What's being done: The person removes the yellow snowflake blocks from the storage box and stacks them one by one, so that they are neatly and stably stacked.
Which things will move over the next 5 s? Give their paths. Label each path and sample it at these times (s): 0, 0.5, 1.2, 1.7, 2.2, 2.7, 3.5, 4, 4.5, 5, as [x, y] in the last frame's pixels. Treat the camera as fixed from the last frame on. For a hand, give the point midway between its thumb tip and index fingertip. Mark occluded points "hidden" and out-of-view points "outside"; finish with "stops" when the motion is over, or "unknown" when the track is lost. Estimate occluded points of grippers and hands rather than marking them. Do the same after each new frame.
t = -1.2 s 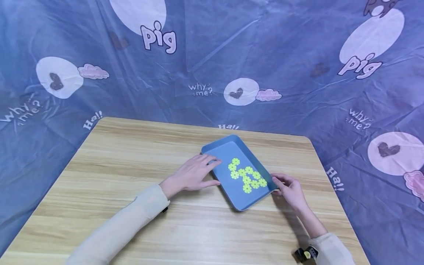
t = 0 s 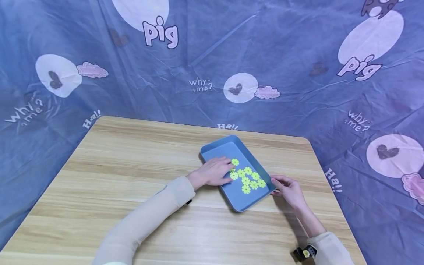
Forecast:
yellow snowflake block: [234, 175] [234, 175] [233, 174] [233, 175] [233, 178] [234, 177] [206, 167] [185, 170] [174, 173] [173, 175]
left hand: [238, 175] [239, 174] [239, 176] [238, 177] [236, 178] [236, 177] [207, 168] [186, 170] [175, 174] [174, 176]

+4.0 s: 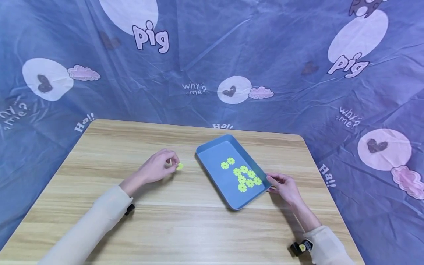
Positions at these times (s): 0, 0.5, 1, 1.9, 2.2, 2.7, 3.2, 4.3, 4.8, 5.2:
yellow snowflake block: [180, 166] [170, 170] [169, 172] [168, 173] [168, 173] [167, 177] stops
left hand: [181, 167] [171, 171] [170, 172] [169, 172] [168, 172] [172, 168] [189, 167] [229, 166] [232, 164] [233, 164]

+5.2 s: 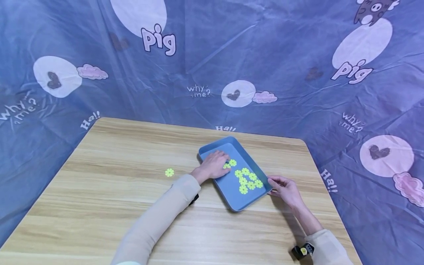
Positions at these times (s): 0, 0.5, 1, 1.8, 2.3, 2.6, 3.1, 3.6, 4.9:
yellow snowflake block: [227, 166] [228, 167] [228, 169] [228, 170] [228, 170] [226, 169] [220, 166] [207, 160] [167, 173]
left hand: [235, 166] [234, 167] [234, 169] [232, 169] [231, 170] [230, 170] [222, 166] [207, 160] [166, 173]

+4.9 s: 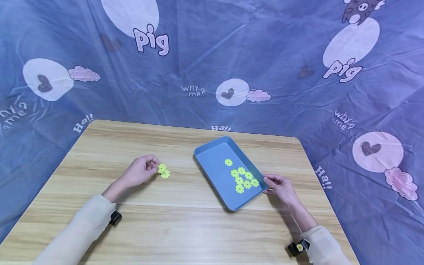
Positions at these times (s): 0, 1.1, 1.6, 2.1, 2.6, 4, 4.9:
left hand: [160, 169] [164, 172] [164, 173] [164, 173] [165, 175] [211, 162] [233, 164]

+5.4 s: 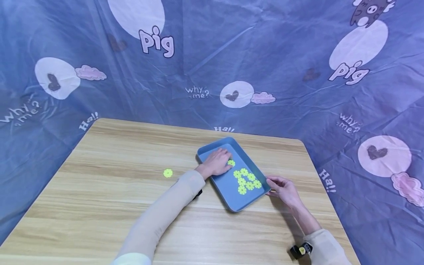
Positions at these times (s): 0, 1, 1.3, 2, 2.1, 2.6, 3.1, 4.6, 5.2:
yellow snowflake block: [231, 163] [231, 162] [230, 164] [228, 167] [228, 167] [229, 167] [225, 164] [174, 167] [168, 173]
left hand: [237, 163] [236, 164] [236, 165] [232, 165] [231, 165] [232, 165] [227, 163] [174, 166] [168, 174]

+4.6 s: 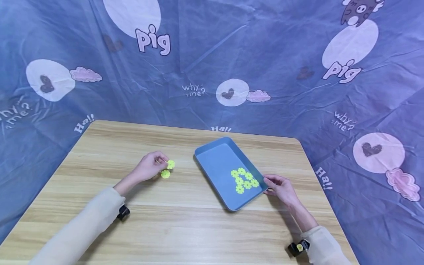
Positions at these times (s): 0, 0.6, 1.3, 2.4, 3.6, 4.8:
yellow snowflake block: [170, 164] [165, 170] [165, 172] [166, 174] [163, 169] [163, 169]
left hand: [170, 164] [165, 171] [164, 173] [166, 173] [204, 167] [237, 174]

